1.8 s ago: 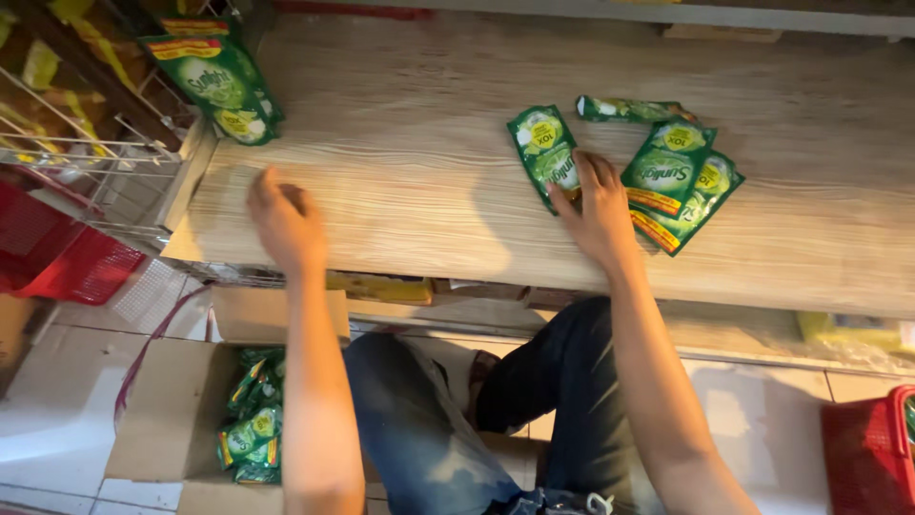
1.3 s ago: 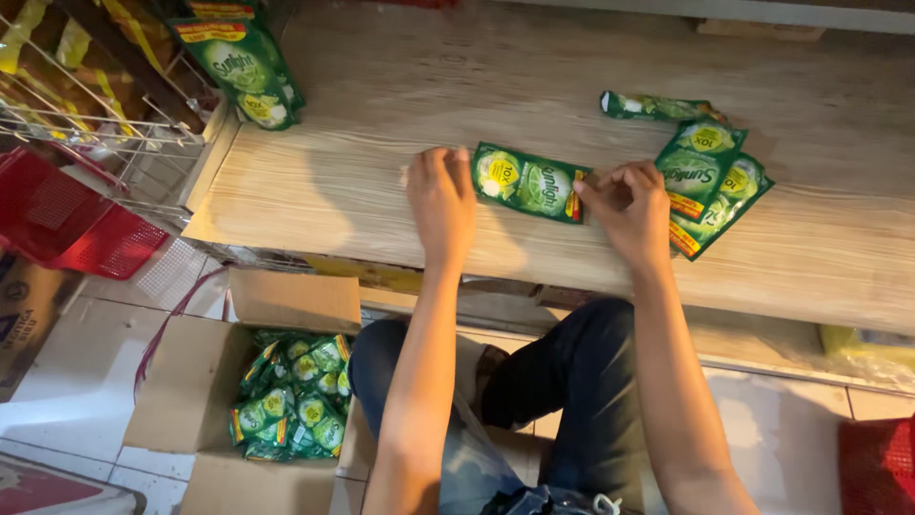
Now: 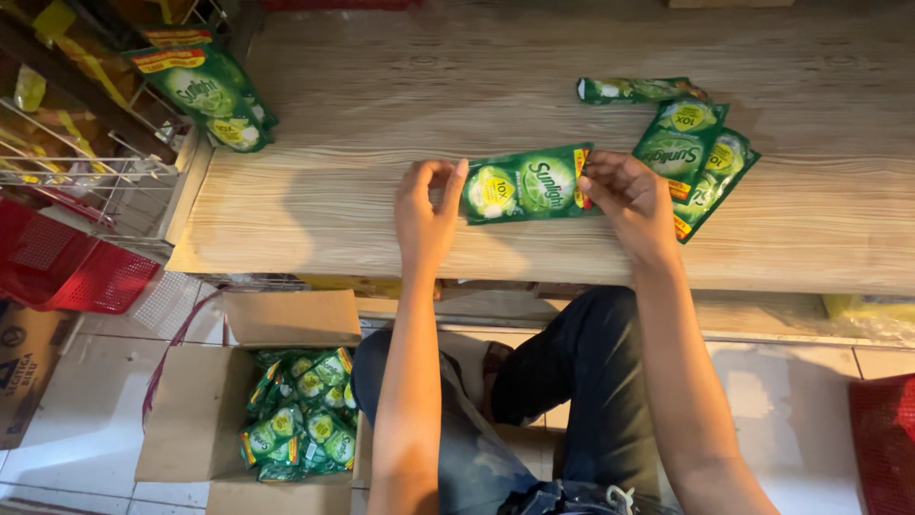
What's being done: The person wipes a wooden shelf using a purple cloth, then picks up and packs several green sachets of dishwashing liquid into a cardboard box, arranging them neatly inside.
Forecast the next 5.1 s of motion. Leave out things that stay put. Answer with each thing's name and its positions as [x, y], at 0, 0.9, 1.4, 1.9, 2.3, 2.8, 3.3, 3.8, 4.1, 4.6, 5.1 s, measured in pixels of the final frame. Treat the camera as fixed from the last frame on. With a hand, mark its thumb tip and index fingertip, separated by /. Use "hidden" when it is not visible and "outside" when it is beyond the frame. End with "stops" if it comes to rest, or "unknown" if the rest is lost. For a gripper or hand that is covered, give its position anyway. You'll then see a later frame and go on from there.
green Sunlight dishwashing sachet: [529, 186] [519, 181] [500, 144] [509, 151] [510, 154] [517, 155] [521, 161] [555, 153] [548, 174] [373, 180] [220, 156]
left hand: [469, 166]/[455, 168] [465, 178]/[465, 176] [505, 201]/[500, 170] [513, 200]/[502, 189] [509, 205]/[500, 195] [509, 207]/[500, 189] [500, 168]/[480, 148] [512, 170]/[515, 132] [498, 181]/[501, 156] [234, 227]/[215, 200] [242, 257]/[227, 215]
right hand: [583, 183]/[590, 159] [595, 169]/[608, 150] [537, 210]/[546, 167] [538, 212]/[559, 186] [552, 198]/[562, 184] [553, 201]/[560, 166] [550, 210]/[558, 160] [559, 208]/[566, 165] [556, 189]/[556, 191] [390, 207]/[402, 192] [248, 184]/[266, 174]

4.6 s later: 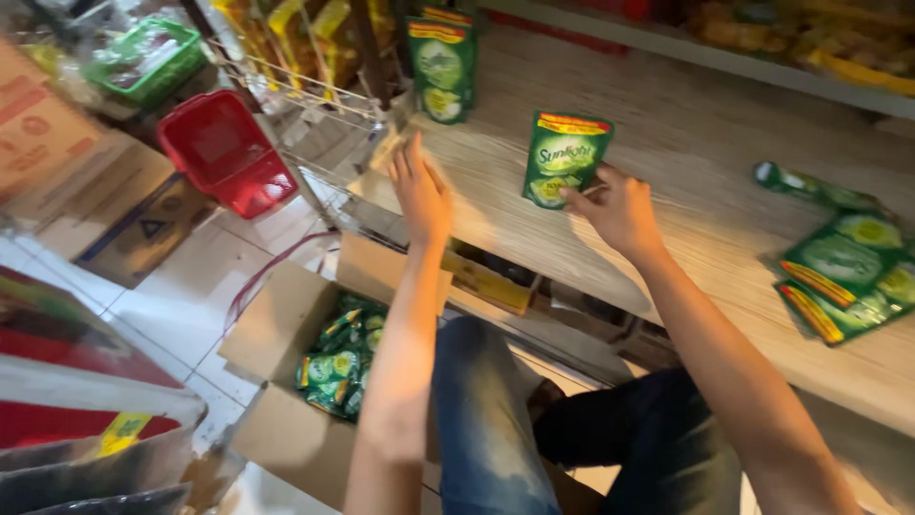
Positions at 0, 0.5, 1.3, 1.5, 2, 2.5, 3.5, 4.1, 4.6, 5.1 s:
green Sunlight dishwashing sachet: [565, 160] [430, 101] [430, 74] stops
green Sunlight dishwashing sachet: [841, 257] [841, 257] [841, 257] [841, 257] [840, 231] [738, 257] [769, 245] [788, 228] [786, 222] [764, 232]
left hand: [424, 162]/[423, 135] [413, 192]/[419, 152] [422, 190]/[428, 156] [540, 226]/[548, 191] [760, 251]/[761, 209] [736, 223]/[748, 195] [702, 243]/[750, 216] [746, 250]/[768, 233] [748, 243]/[770, 231] [745, 226]/[735, 198]
right hand: [563, 190]/[574, 181] [438, 134]/[453, 131] [511, 229]/[524, 194] [665, 274]/[681, 250] [830, 275]/[870, 248] [822, 315]/[798, 280] [757, 285]/[787, 257] [769, 280]/[803, 254] [785, 276]/[812, 253] [786, 286]/[797, 264]

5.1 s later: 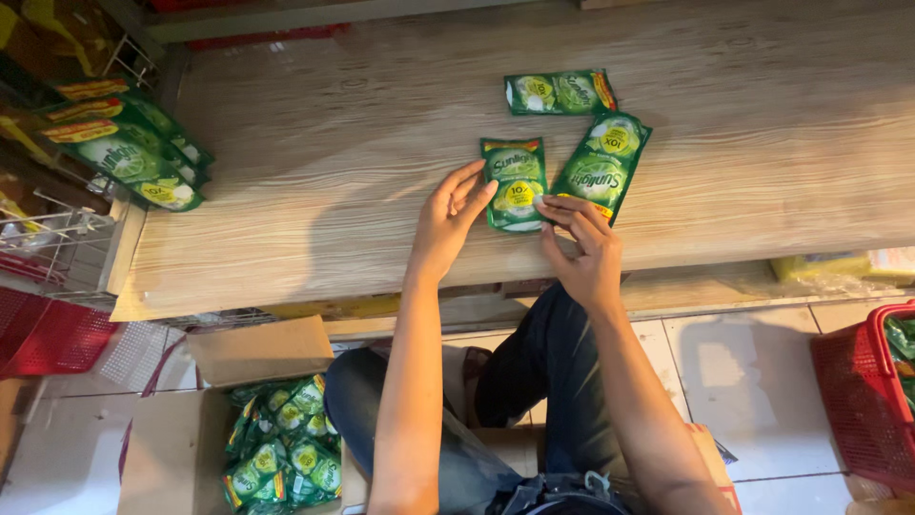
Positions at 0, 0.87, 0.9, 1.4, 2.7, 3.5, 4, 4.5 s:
green Sunlight dishwashing sachet: [515, 183] [504, 186] [504, 187] [469, 185] [134, 207] [129, 197] stops
green Sunlight dishwashing sachet: [602, 167] [602, 167] [602, 167] [602, 167] [602, 167] [615, 204] [531, 241] [485, 252]
left hand: [492, 188]/[484, 160] [476, 196]/[468, 163] [475, 195]/[474, 169] [353, 221]/[346, 204] [211, 280]/[143, 248] [393, 230]/[343, 197] [488, 282]/[462, 253] [452, 281]/[437, 261]
right hand: [545, 225]/[542, 205] [527, 198]/[538, 185] [526, 198]/[538, 186] [461, 229]/[479, 213] [209, 236]/[210, 218] [592, 242]/[622, 202] [546, 273]/[556, 236] [517, 300]/[514, 270]

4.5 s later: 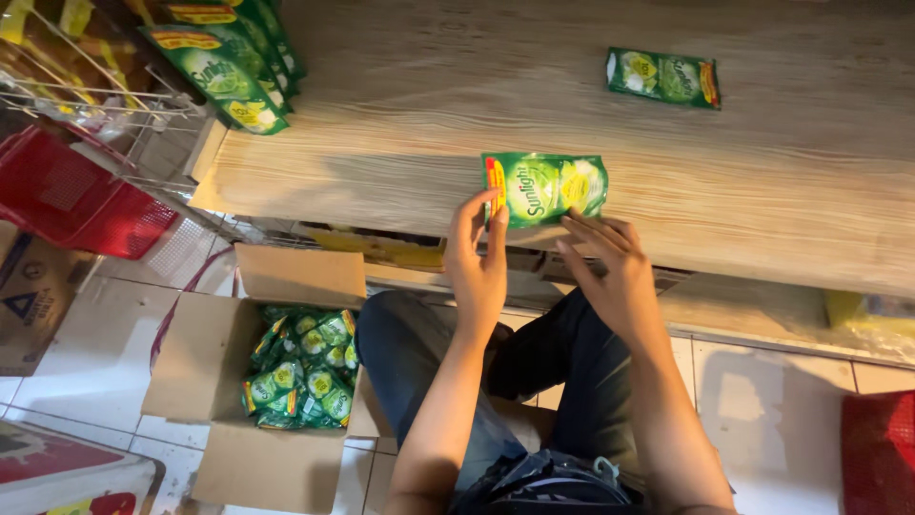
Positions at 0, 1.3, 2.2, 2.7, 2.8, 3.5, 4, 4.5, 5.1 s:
green Sunlight dishwashing sachet: [543, 189] [528, 152] [347, 345] [316, 383] [333, 388] [327, 368] [343, 309] [253, 151] [258, 135]
left hand: [503, 214]/[493, 192] [481, 219]/[474, 176] [337, 406]/[328, 381] [318, 445]/[296, 405] [334, 440]/[308, 392] [322, 402]/[308, 366] [308, 329]/[307, 318] [286, 213]/[208, 179] [291, 204]/[243, 176]
right hand: [560, 248]/[564, 217] [530, 201]/[540, 200] [385, 384]/[364, 346] [363, 403]/[341, 379] [362, 397]/[338, 377] [384, 409]/[374, 343] [367, 311]/[367, 317] [266, 154]/[284, 169] [284, 172]/[290, 163]

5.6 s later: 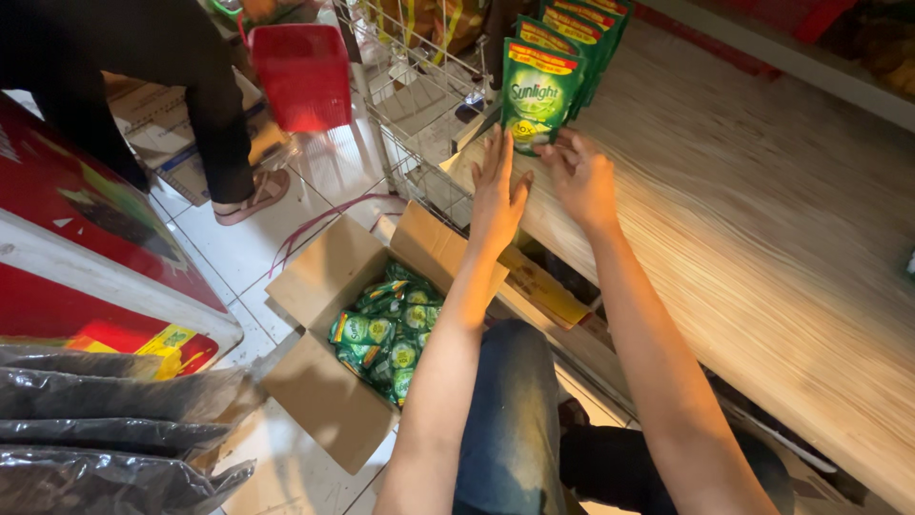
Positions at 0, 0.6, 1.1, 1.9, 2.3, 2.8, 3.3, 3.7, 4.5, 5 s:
green Sunlight dishwashing sachet: [536, 97] [523, 92] [516, 62] stops
green Sunlight dishwashing sachet: outside outside outside [894, 252] [841, 257] [825, 242] [816, 237] [791, 225] [790, 225] [798, 227]
left hand: [528, 178]/[506, 131] [528, 178]/[492, 130] [592, 208]/[563, 153] [779, 248]/[768, 192] [801, 271]/[798, 233] [799, 271]/[811, 254] [791, 269]/[802, 251] [778, 266]/[786, 253] [803, 282]/[816, 254] [789, 263]/[814, 234]
right hand: [546, 147]/[548, 132] [543, 156]/[548, 127] [632, 213]/[639, 179] [846, 281]/[890, 251] [820, 302]/[868, 246] [824, 290]/[855, 255] [821, 286]/[842, 262] [841, 282]/[857, 264] stops

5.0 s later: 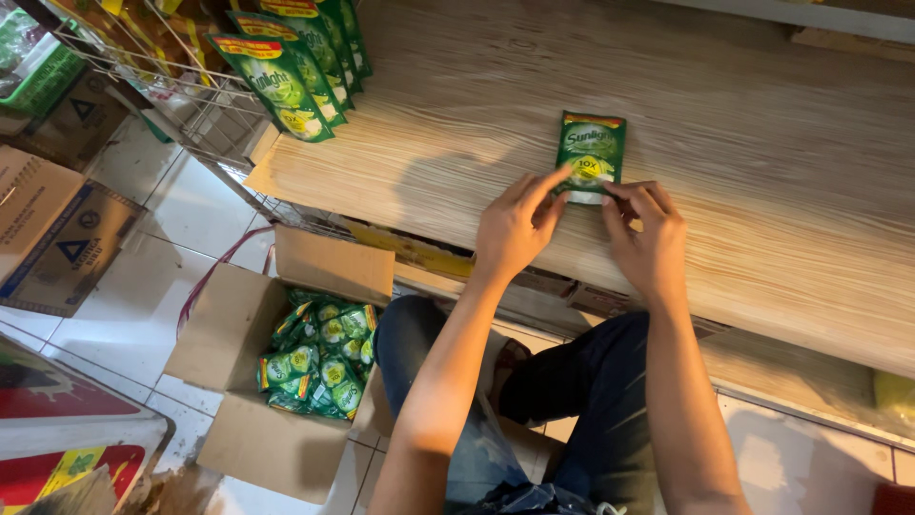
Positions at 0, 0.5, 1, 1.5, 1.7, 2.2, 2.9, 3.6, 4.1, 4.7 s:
green Sunlight dishwashing sachet: [589, 157] [589, 159] [588, 161] [563, 218] [498, 280] [422, 327] [414, 381] [417, 383] [406, 357] [360, 299]
left hand: [564, 198]/[568, 168] [560, 201]/[566, 171] [562, 202]/[565, 176] [522, 243]/[509, 203] [465, 273]/[479, 253] [424, 332]/[414, 301] [416, 338]/[421, 333] [433, 346]/[438, 336] [408, 325]/[412, 312] [325, 282]/[341, 260]
right hand: [603, 199]/[606, 185] [602, 202]/[605, 187] [603, 200]/[605, 176] [597, 247]/[584, 229] [557, 312]/[539, 292] [485, 367]/[496, 297] [454, 365]/[450, 350] [458, 365]/[455, 350] [449, 332]/[449, 315] [401, 293]/[398, 293]

